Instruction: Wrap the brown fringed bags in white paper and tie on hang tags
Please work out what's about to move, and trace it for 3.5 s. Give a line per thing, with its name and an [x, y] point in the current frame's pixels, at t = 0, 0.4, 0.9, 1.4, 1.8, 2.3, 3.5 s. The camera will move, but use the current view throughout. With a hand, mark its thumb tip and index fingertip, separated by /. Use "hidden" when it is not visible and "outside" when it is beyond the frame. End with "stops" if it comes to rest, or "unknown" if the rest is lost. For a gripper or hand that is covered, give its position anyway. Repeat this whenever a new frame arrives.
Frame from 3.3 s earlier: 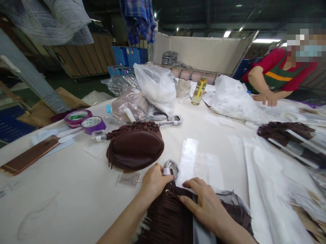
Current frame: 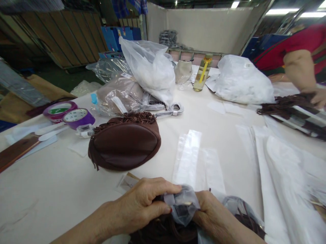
brown fringed bag with white paper band: [191, 229] [191, 234] [190, 236] [193, 241] [193, 243] outside outside
left hand: [172, 208]/[184, 192] [167, 219]/[188, 211] [166, 213]/[179, 213] [172, 216]/[186, 225] [169, 229]/[167, 231] outside/[183, 226] [167, 241]/[174, 240]
right hand: [183, 208]/[186, 221] [188, 214]/[188, 223] [187, 209]/[182, 220] [184, 210]/[180, 224] [187, 210]/[173, 219] [183, 205]/[178, 216] [182, 206]/[177, 215]

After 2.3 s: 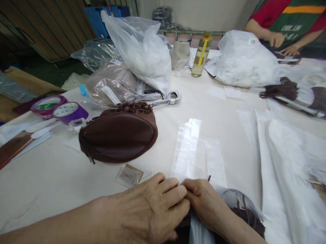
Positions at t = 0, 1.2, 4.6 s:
brown fringed bag with white paper band: [194, 227] [197, 226] [212, 213]
left hand: [176, 230]/[182, 211] [166, 226]/[173, 225] [177, 209]/[178, 208]

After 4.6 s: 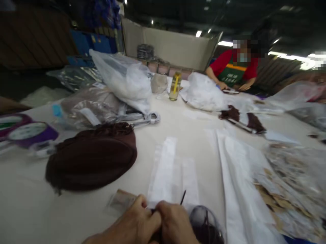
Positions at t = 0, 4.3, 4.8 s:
brown fringed bag with white paper band: [186, 230] hidden [243, 97]
brown fringed bag with oval base: [93, 159] [93, 159] [99, 157]

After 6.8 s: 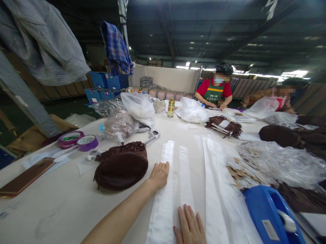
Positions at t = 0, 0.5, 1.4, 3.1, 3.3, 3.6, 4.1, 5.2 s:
brown fringed bag with oval base: [122, 167] [122, 167] [122, 167] [122, 167] [122, 167] [124, 166] [126, 139] [162, 189]
wide white paper strip: [163, 193] [165, 180] [166, 181] [164, 160] stops
narrow white paper strip: [185, 186] [186, 179] [185, 179] [173, 167] [171, 164] hidden hidden hidden
left hand: [165, 174]/[168, 166] [175, 153]/[174, 149] [176, 166]/[175, 157] unknown
right hand: [177, 223]/[179, 209] [162, 207]/[164, 198] [187, 175]/[189, 174] [167, 146]/[169, 146] [168, 143]/[173, 139] [141, 166]/[142, 150] [139, 133]/[136, 130] [181, 204]/[180, 193]

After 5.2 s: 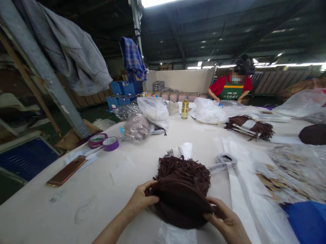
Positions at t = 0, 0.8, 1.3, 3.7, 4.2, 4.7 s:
left hand: [159, 200]/[161, 183] [157, 172]/[157, 171] [152, 197]/[152, 187] [156, 192]/[155, 186] unknown
right hand: [204, 213]/[201, 199] [206, 212]/[206, 205] [208, 217]/[207, 202] [206, 215]/[211, 210] unknown

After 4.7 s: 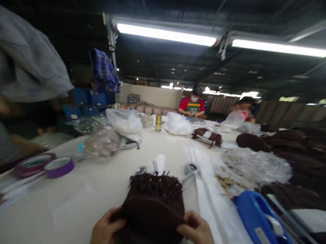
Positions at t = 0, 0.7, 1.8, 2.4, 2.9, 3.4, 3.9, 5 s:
brown fringed bag with oval base: [154, 210] [151, 213] [152, 217] [156, 209] [151, 213] [151, 213] [152, 214] [153, 211]
left hand: [127, 219]/[124, 212] [121, 224]/[113, 222] [117, 227]/[108, 229] [122, 226]/[118, 223] [115, 232]/[119, 225] [125, 227]/[135, 202] [139, 242]/[151, 233] outside/[147, 233]
right hand: [180, 225]/[183, 225] [179, 231]/[190, 229] [178, 228]/[187, 226] unknown

